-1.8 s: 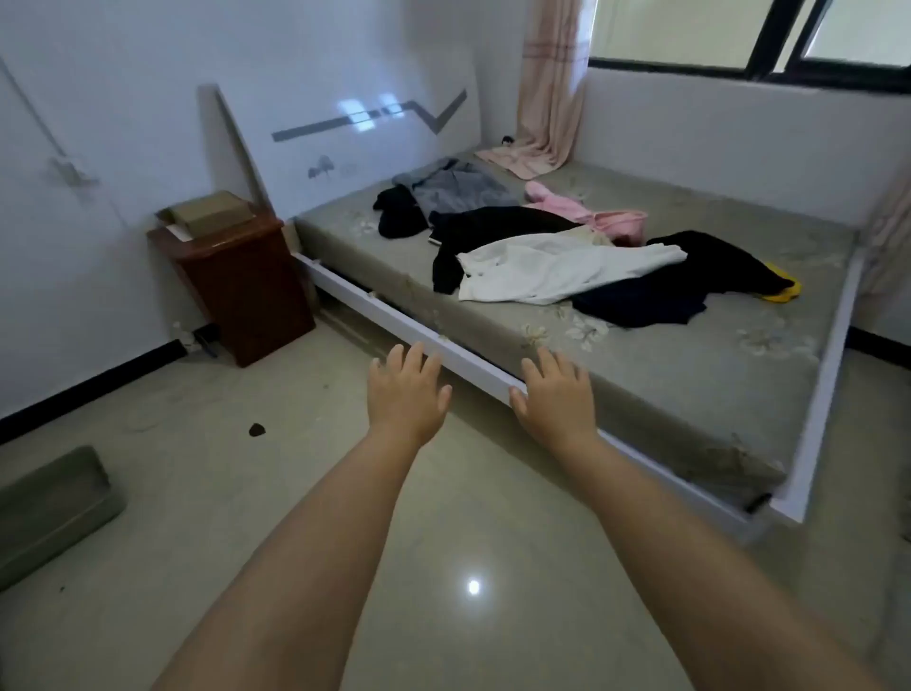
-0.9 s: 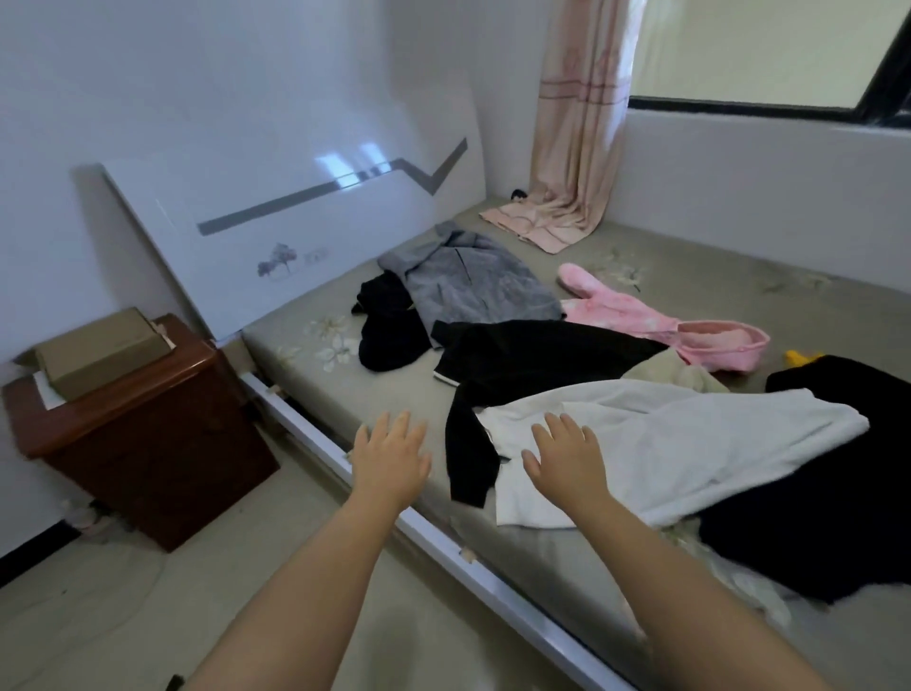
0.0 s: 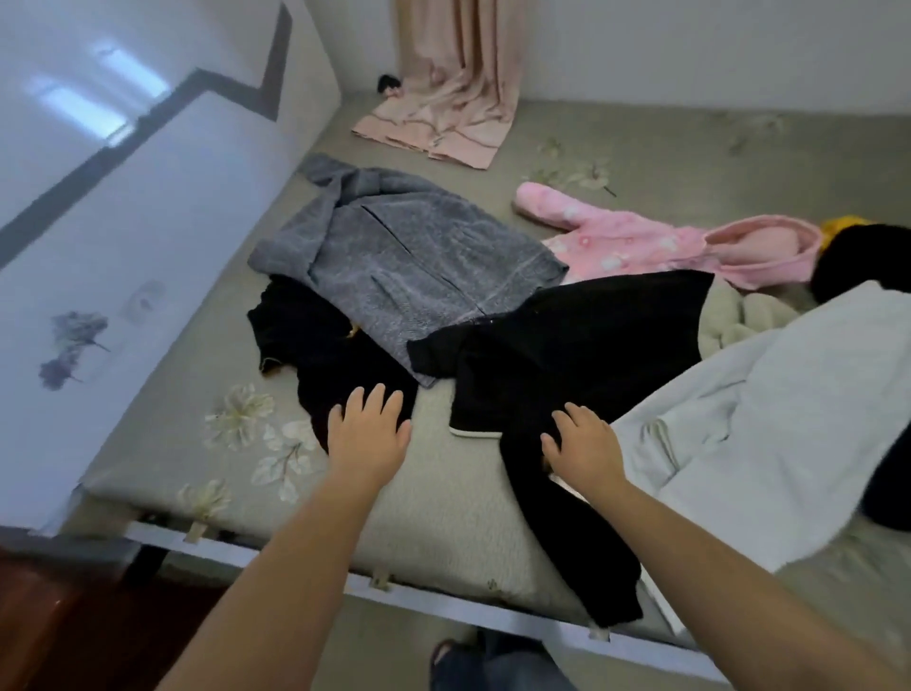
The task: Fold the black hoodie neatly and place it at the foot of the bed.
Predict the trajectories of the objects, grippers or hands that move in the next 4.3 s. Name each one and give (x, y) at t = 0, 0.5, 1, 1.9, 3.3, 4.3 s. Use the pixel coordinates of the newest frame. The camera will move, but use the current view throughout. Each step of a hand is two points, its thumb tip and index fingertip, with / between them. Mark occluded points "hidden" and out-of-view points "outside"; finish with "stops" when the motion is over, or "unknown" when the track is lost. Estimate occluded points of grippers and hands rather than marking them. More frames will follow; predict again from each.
black hoodie with cream hood: (576, 349) (576, 349) (585, 352) (430, 334) (406, 322) (395, 355)
left hand: (405, 427)/(393, 394) (507, 368)/(504, 343) (548, 336)/(545, 304) (359, 365)/(361, 352) (348, 313)/(347, 279) (318, 334)/(312, 310)
right hand: (543, 425)/(553, 405) (591, 397)/(613, 388) (608, 416)/(613, 407) (463, 391)/(469, 381) (414, 210)/(401, 183) (424, 255)/(424, 249)

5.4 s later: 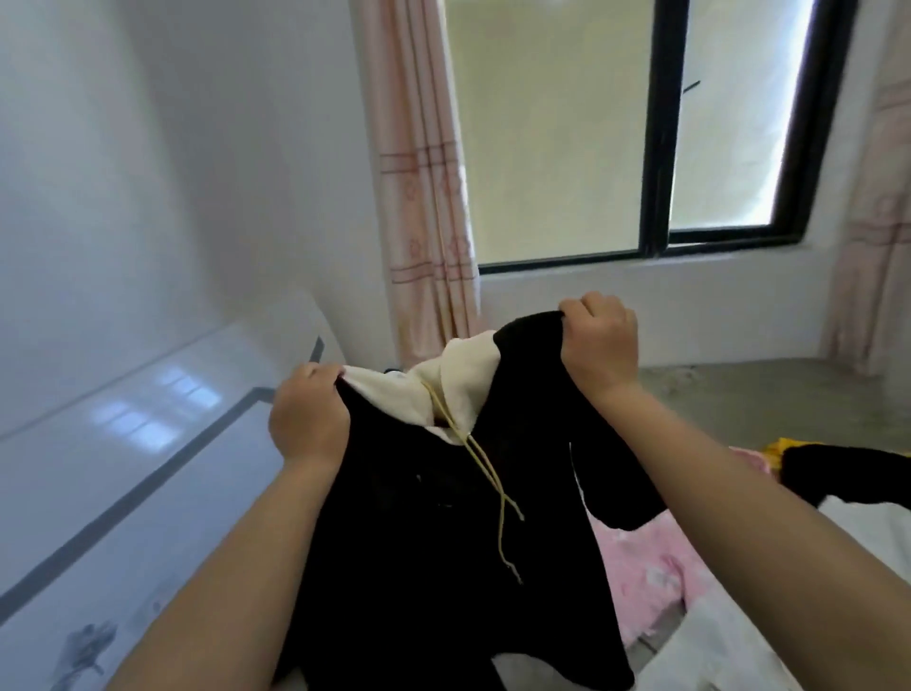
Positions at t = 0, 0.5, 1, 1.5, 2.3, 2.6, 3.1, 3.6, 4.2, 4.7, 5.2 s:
black hoodie with cream hood: (448, 534) outside outside outside outside (446, 596) (464, 675) (464, 687) (407, 680) (383, 661) (386, 667)
left hand: (319, 380)/(330, 366) (154, 482)/(190, 439) (186, 543)/(206, 504) (361, 566)/(374, 549) (390, 589)/(388, 598) (391, 474)/(386, 465) (421, 665)/(382, 642) outside (291, 675)/(294, 673) (269, 668)/(263, 666) (333, 631)/(345, 602)
right hand: (569, 328)/(560, 331) (898, 390)/(856, 361) (728, 495)/(718, 481) (608, 573)/(610, 582) (501, 568)/(510, 578) (492, 461)/(505, 466) (466, 666)/(472, 656) outside (358, 571)/(366, 571) (323, 646)/(348, 627) (406, 631)/(418, 623)

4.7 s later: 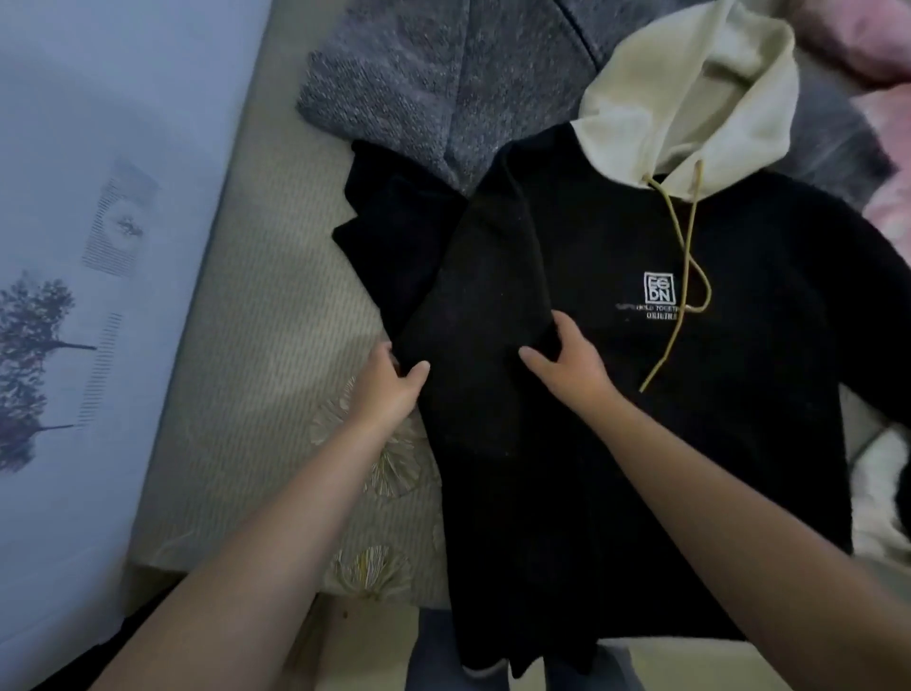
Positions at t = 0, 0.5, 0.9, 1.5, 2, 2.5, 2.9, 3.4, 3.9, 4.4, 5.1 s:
black hoodie with cream hood: (641, 392) (647, 402) (650, 391) (675, 349) (648, 346) (626, 350) (664, 370) (724, 369) (678, 399) (651, 377) (658, 359)
left hand: (423, 359)/(396, 342) (557, 341)/(567, 290) (567, 276)/(590, 221) (521, 183)/(510, 168) (606, 309)/(595, 262) (688, 357)/(701, 309) (744, 347)/(750, 303) (740, 343)/(741, 289) (528, 356)/(500, 301) (558, 265)/(527, 281) (522, 287)/(540, 291)
right hand: (519, 346)/(541, 310) (717, 377)/(718, 354) (717, 458)/(714, 434) (865, 256)/(847, 242) (727, 332)/(725, 309) (888, 430)/(887, 418) outside outside (707, 403)/(669, 368) (691, 430)/(644, 415) (682, 246)/(671, 230)

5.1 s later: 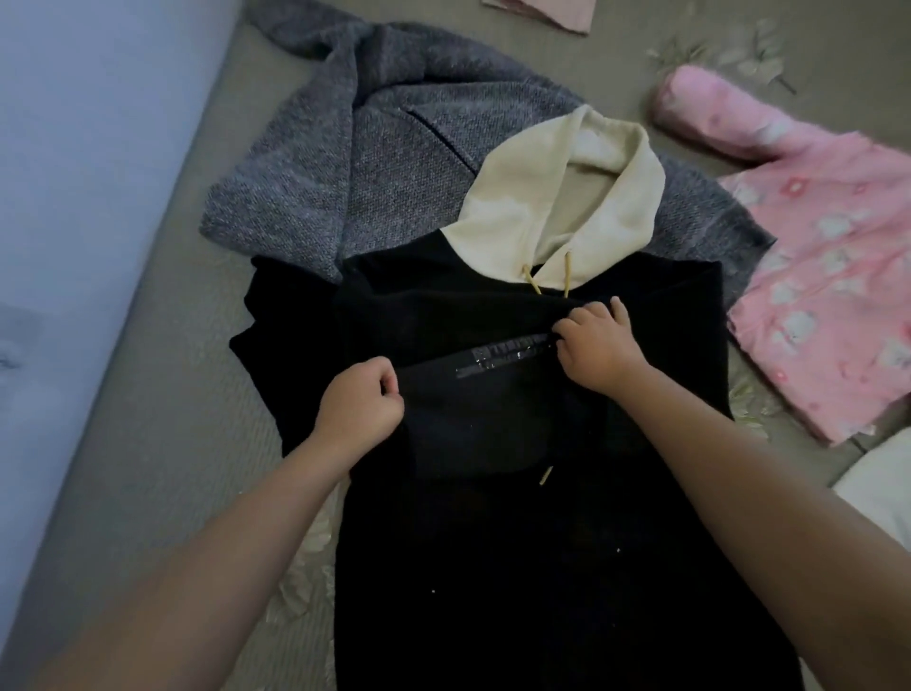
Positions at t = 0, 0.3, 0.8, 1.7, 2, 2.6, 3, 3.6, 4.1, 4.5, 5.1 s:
black hoodie with cream hood: (541, 456) (533, 434) (538, 449) (553, 400) (551, 401) (578, 496) (565, 520) (564, 559) (560, 555) (571, 564) outside
left hand: (386, 396)/(394, 402) (373, 339)/(382, 331) (438, 424)/(420, 384) (467, 317)/(438, 282) (456, 317)/(438, 283) (565, 435)/(556, 399) (530, 523)/(519, 467) outside outside outside outside
right hand: (555, 338)/(550, 322) (568, 314)/(577, 280) (575, 443)/(587, 399) (621, 214)/(645, 207) (599, 271)/(572, 249) (592, 465)/(582, 426) (614, 564)/(603, 500) outside outside outside outside

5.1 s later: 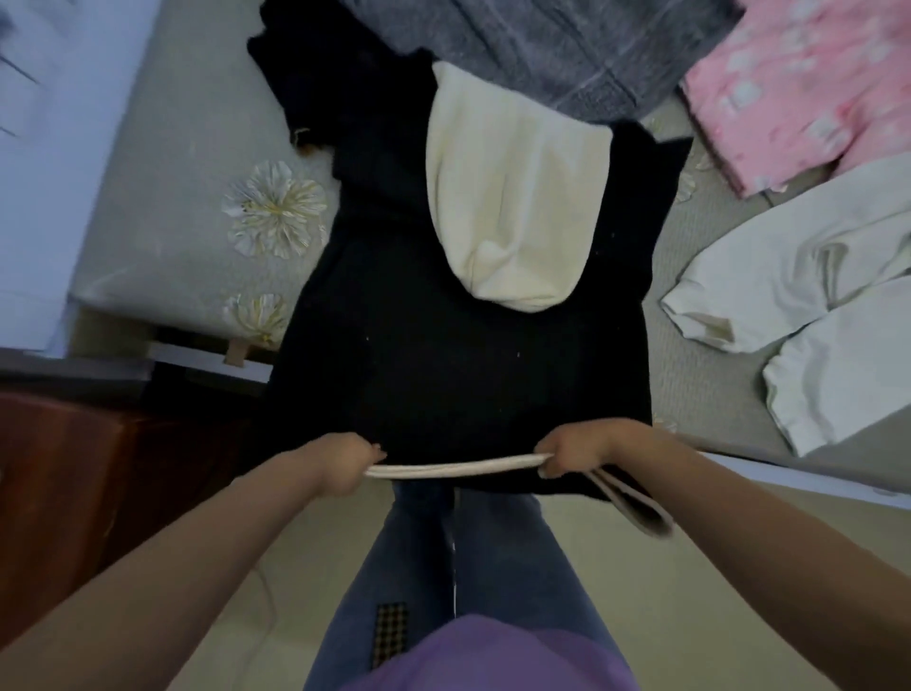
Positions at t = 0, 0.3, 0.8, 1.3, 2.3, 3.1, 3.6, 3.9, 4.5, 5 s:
black hoodie with cream hood: (477, 299) (486, 268) (519, 232) (514, 240) (508, 245) (506, 249) (714, 135) outside hidden hidden
left hand: (361, 463)/(385, 450) (369, 314)/(395, 270) (441, 88)/(438, 108) (445, 68)/(442, 70) (468, 102)/(469, 96) (463, 131)/(458, 96) outside unknown
right hand: (541, 474)/(552, 483) (596, 313)/(579, 294) (669, 155)/(652, 152) (630, 147)/(623, 146) (579, 156)/(582, 126) (596, 186)/(607, 167) outside unknown

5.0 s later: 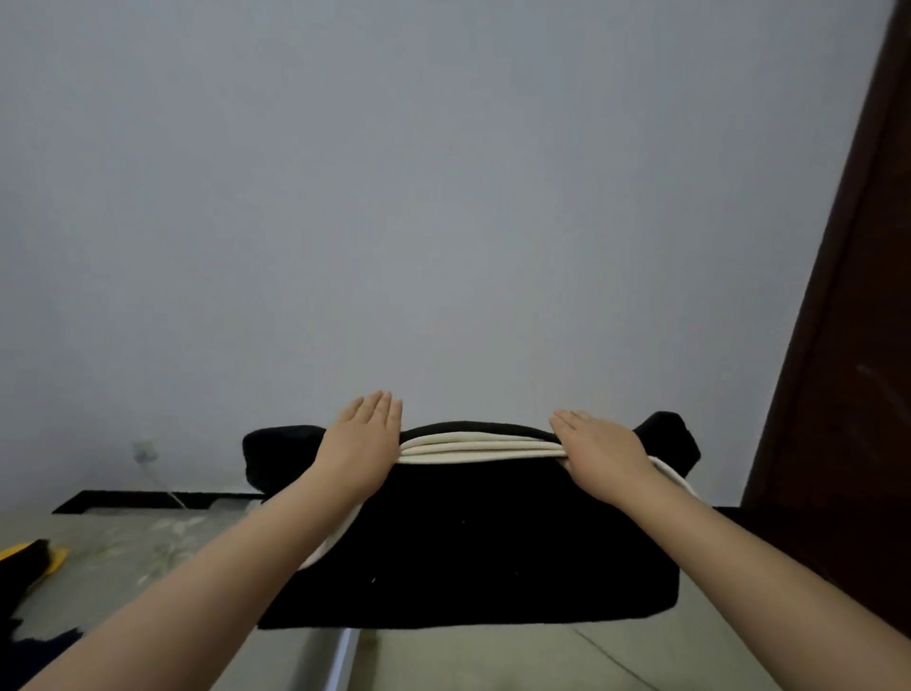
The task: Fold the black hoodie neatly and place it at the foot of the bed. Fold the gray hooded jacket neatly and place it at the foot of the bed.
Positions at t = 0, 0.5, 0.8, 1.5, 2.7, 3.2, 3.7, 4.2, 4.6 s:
black hoodie with cream hood: (477, 520) (445, 378) (401, 336) (271, 309) outside outside outside stops
left hand: (389, 419)/(400, 376) (390, 318)/(395, 295) (355, 294)/(356, 276) (231, 276)/(223, 258) outside outside outside outside outside
right hand: (554, 445)/(542, 405) (484, 326)/(478, 301) (431, 298)/(425, 280) (292, 269)/(283, 258) outside outside outside outside outside

